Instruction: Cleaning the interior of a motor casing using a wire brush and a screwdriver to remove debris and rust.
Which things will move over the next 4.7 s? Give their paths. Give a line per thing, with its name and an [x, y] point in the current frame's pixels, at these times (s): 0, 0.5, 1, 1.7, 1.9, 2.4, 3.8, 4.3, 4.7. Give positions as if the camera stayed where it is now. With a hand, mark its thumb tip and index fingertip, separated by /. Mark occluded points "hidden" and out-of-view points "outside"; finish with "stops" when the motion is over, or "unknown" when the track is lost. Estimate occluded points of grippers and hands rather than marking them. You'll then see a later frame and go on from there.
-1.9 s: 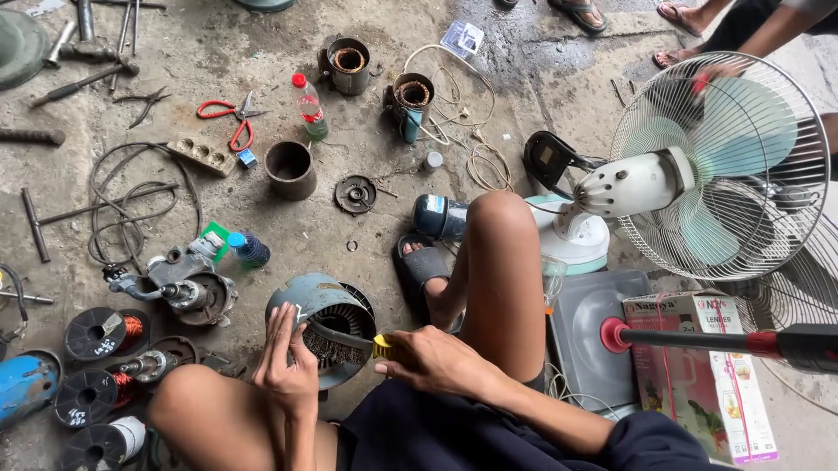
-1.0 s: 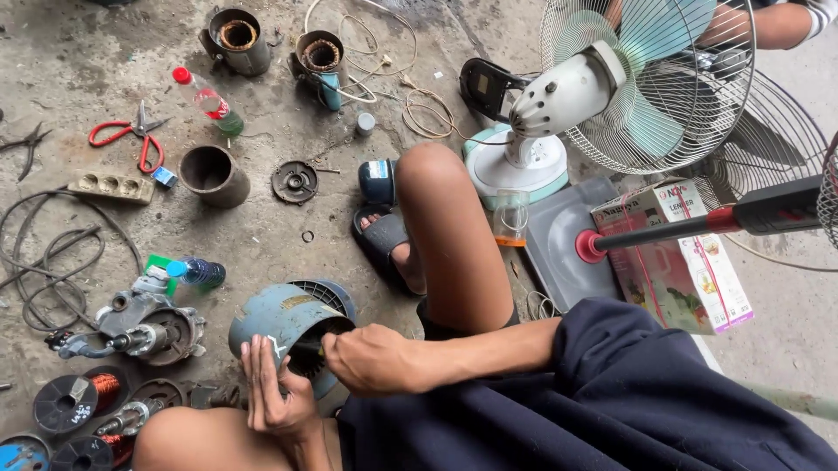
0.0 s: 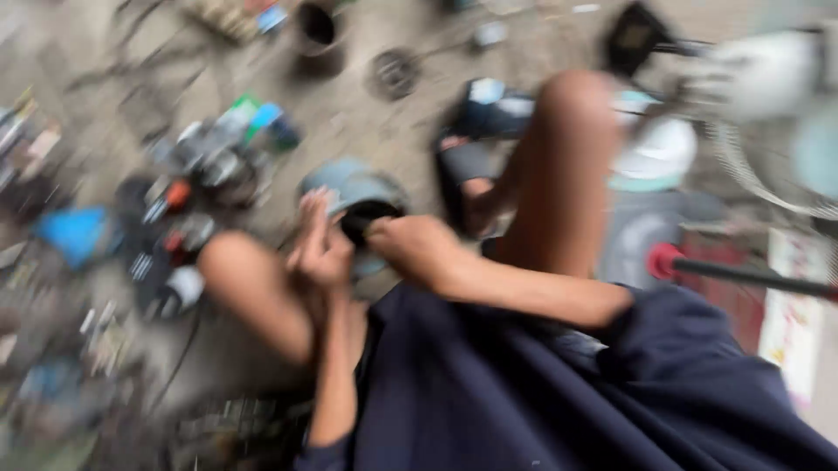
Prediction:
blue-gray motor casing: [354, 207] [324, 218] [323, 214] [321, 212] [320, 216] [329, 214] [313, 206] [325, 209] [321, 211]
yellow-handled wire brush: [365, 232] [366, 243] [365, 239] [352, 218] [369, 247] [362, 233] [315, 258] [334, 244] [329, 247]
left hand: [335, 204]/[332, 198] [320, 210]/[307, 198] [324, 211]/[314, 198] [331, 206]/[316, 196] [324, 210]/[308, 199] [322, 207]/[308, 195] [303, 203]/[297, 192] [308, 209]/[302, 194] [307, 212]/[299, 197]
right hand: [389, 235]/[386, 244] [393, 257]/[391, 239] [393, 242]/[392, 233] [364, 223]/[366, 221] [383, 257]/[401, 253] [393, 245]/[383, 217] [317, 294]/[334, 291] [320, 280]/[349, 277] [338, 251]/[357, 285]

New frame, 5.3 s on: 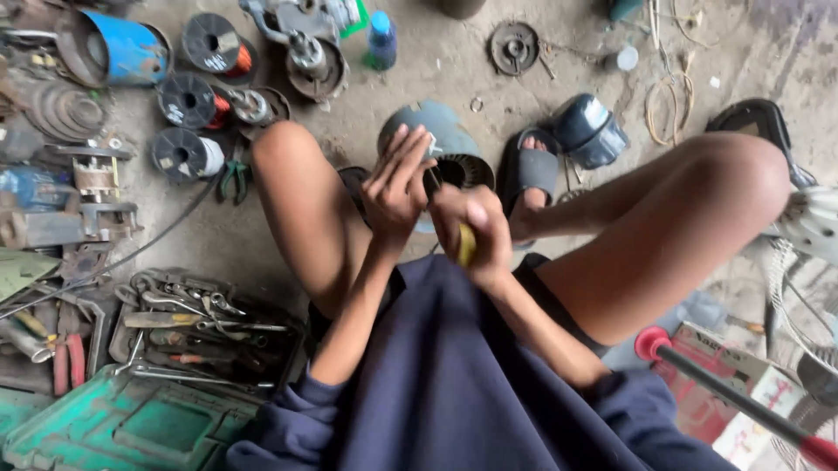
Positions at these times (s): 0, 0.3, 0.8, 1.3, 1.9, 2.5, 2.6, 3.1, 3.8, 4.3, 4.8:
blue-gray motor casing: [436, 154] [436, 161] [434, 170] [441, 190] stops
yellow-handled wire brush: [449, 209] [460, 217] [459, 238] [462, 225] [468, 225] [460, 220] [465, 214] [472, 194] [456, 197] [445, 207] [438, 194]
left hand: [434, 150]/[433, 134] [438, 152]/[433, 134] [433, 165]/[429, 147] [417, 178]/[424, 162] [426, 175]/[431, 159] [427, 177]/[429, 161] [426, 176]/[428, 160] [429, 173]/[430, 155] [427, 173]/[431, 156] [424, 174]/[428, 161] [422, 182]/[425, 170]
right hand: [471, 207]/[453, 253] [497, 213]/[471, 260] [504, 228]/[466, 281] [437, 234]/[469, 258] [441, 227]/[461, 248] [445, 251]/[473, 210] [459, 244]/[486, 205] [469, 226]/[470, 198] [466, 220]/[471, 197] [454, 224]/[459, 231] [445, 216]/[448, 215]

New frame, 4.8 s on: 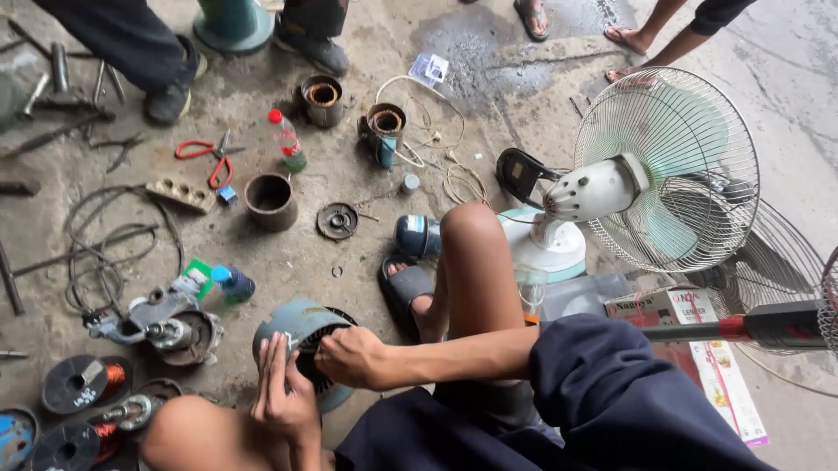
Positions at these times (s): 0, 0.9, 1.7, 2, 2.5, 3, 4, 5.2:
blue-gray motor casing: [304, 345] [306, 340] [284, 359] [285, 362] [283, 361] [286, 358] [281, 351] [292, 350]
yellow-handled wire brush: [318, 349] [315, 370] [317, 353] [326, 359] [319, 359] [328, 372] [348, 359] [338, 379]
left hand: [287, 352]/[281, 341] [285, 353]/[279, 338] [289, 359]/[276, 348] [285, 356]/[272, 345] [287, 358]/[272, 348] [277, 356]/[266, 344] [312, 362]/[293, 346] [291, 359]/[283, 344]
right hand: [334, 361]/[338, 358] [339, 375]/[346, 378] [332, 358]/[342, 360] [348, 366]/[358, 371] [343, 359]/[351, 368] [348, 386]/[357, 382] [358, 380]/[380, 384] [333, 380]/[360, 403]

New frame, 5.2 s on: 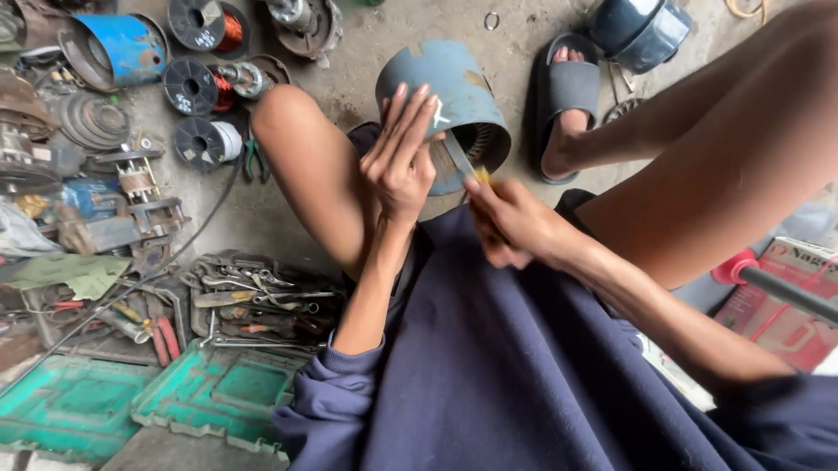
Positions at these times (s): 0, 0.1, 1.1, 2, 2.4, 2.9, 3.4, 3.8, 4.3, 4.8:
blue-gray motor casing: [443, 111] [450, 111] [449, 115] [444, 118] [435, 119] [434, 119] [437, 120] [437, 120] [438, 121] [425, 136]
yellow-handled wire brush: [475, 174] [489, 192] [485, 174] [492, 164] [475, 185] [467, 188] [475, 159] [479, 185] [521, 167] [465, 123]
left hand: [436, 121]/[438, 100] [432, 120]/[435, 97] [421, 121]/[429, 95] [413, 118]/[423, 95] [421, 115]/[421, 97] [430, 114]/[423, 96] [423, 110]/[420, 91] [415, 112]/[419, 95] [410, 99]/[406, 78] [412, 112]/[405, 100]
right hand: [470, 172]/[485, 212] [486, 198]/[507, 240] [487, 182]/[485, 220] [492, 184]/[518, 190] [480, 215]/[482, 160] [475, 218]/[464, 158] [463, 182]/[511, 174] [487, 196]/[522, 210] [537, 175]/[583, 182] [471, 140]/[501, 140]

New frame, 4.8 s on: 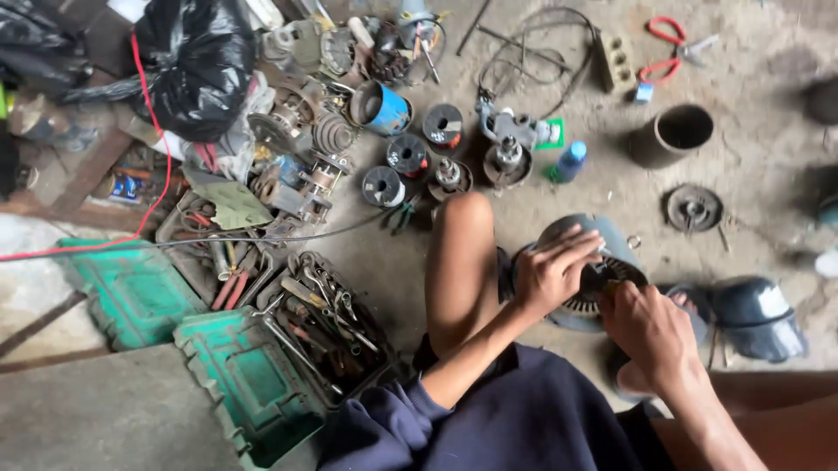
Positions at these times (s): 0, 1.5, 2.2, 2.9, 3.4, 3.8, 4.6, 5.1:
blue-gray motor casing: [592, 271] [589, 288] [604, 298] [601, 282] stops
yellow-handled wire brush: [611, 284] [763, 382] [658, 260] [619, 254] [621, 252] [621, 251] [627, 254] [628, 255]
left hand: [593, 251]/[598, 240] [593, 270]/[600, 258] [585, 285]/[616, 278] [573, 290]/[607, 262] [571, 288]/[600, 257] stops
right hand: [610, 297]/[632, 313] [799, 427]/[788, 398] [605, 304]/[661, 276] [631, 307]/[646, 280] [637, 308]/[642, 283] [639, 304]/[644, 278] [638, 310]/[648, 286] [635, 313]/[648, 288]

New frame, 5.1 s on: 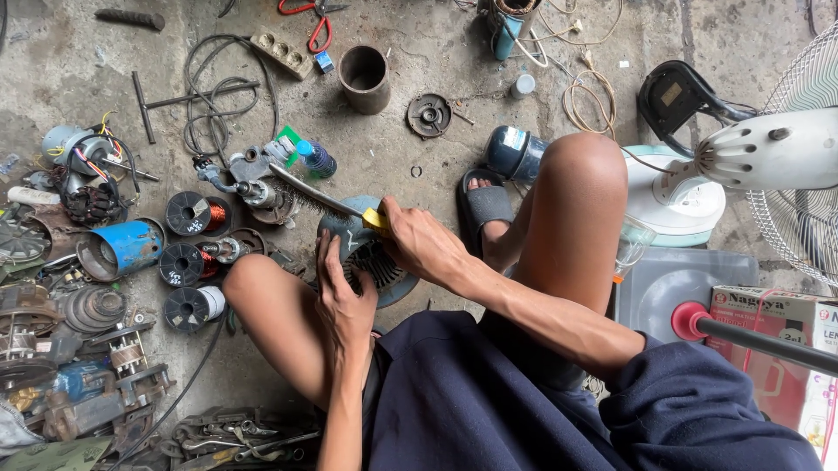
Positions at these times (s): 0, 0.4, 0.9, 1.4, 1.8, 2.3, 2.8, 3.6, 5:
blue-gray motor casing: [367, 246] [366, 247] [366, 248] [356, 259] [347, 260] [342, 261] [346, 268] [351, 272] [350, 274]
yellow-handled wire brush: [360, 213] [361, 214] [363, 215] [481, 259] [425, 280] [415, 274] [396, 277] [394, 268] [400, 289]
left hand: [352, 271]/[340, 234] [354, 273]/[339, 235] [366, 262]/[341, 234] [341, 272]/[342, 232] [343, 270]/[336, 236] [350, 270]/[336, 240] [351, 280]/[338, 249] stops
right hand: [405, 246]/[395, 222] [404, 246]/[395, 223] [404, 245]/[395, 222] [493, 281]/[508, 276] [440, 305]/[447, 286] [417, 290]/[443, 275] [399, 289]/[415, 277] [410, 283]/[418, 273] [416, 302]/[431, 289]

